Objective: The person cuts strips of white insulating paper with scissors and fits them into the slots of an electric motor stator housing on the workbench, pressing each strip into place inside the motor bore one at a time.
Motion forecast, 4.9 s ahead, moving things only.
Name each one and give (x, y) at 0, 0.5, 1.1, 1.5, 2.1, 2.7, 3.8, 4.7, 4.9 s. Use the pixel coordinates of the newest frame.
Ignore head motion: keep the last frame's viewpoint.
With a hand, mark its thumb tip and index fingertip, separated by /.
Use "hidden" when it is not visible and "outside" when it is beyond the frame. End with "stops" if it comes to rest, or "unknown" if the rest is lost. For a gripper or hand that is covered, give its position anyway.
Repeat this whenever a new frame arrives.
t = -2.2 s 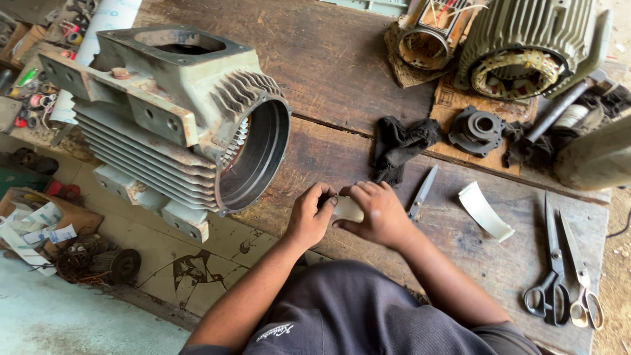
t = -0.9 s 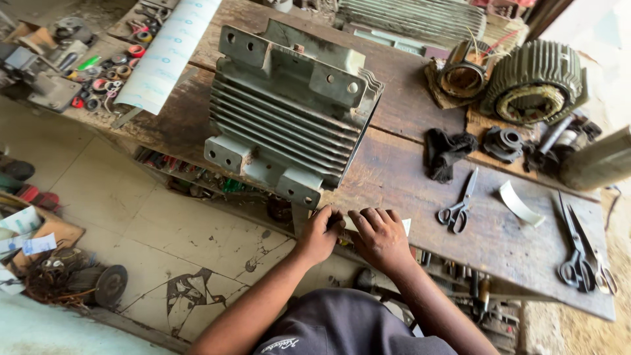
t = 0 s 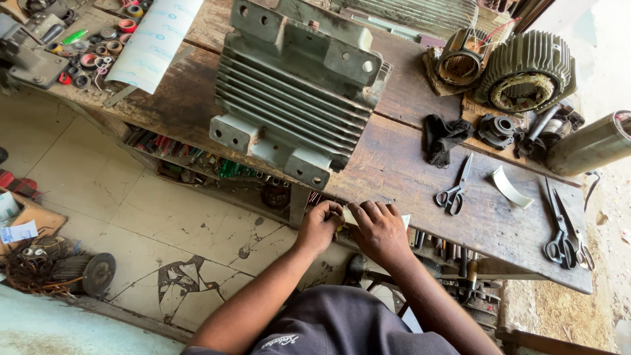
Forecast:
small folded white insulating paper strip: (367, 217) (391, 203) (410, 185) (417, 178) (405, 175) (409, 177) (416, 176) (404, 172) (394, 160)
left hand: (343, 217)/(342, 214) (362, 203)/(364, 201) (387, 184)/(386, 181) (398, 174)/(396, 170) (386, 169)/(387, 168) (390, 174)/(389, 170) (399, 182)/(400, 172) (376, 180)/(372, 169) (355, 183)/(351, 176)
right hand: (352, 230)/(352, 203) (379, 213)/(382, 189) (412, 193)/(412, 169) (416, 187)/(418, 163) (409, 183)/(409, 160) (408, 184)/(412, 163) (409, 183)/(414, 169) (397, 173)/(403, 164) (380, 160)/(384, 153)

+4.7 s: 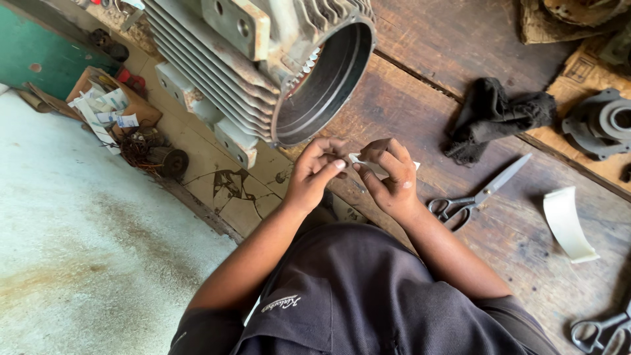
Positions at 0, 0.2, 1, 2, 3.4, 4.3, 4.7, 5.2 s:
small folded white insulating paper strip: (375, 165) (367, 145) (349, 103) hidden hidden hidden hidden (312, 83)
left hand: (340, 164)/(341, 148) (325, 158)/(326, 147) (332, 168)/(333, 158) (329, 174)/(329, 166) (321, 170)/(320, 163) (331, 169)/(329, 162) (339, 169)/(336, 162) (341, 169)/(338, 162)
right hand: (356, 165)/(362, 158) (349, 141)/(353, 133) (297, 85)/(306, 69) (313, 101)/(312, 83) (309, 95)/(316, 88) (307, 95)/(315, 85) (301, 87)/(302, 75) (317, 85)/(322, 72)

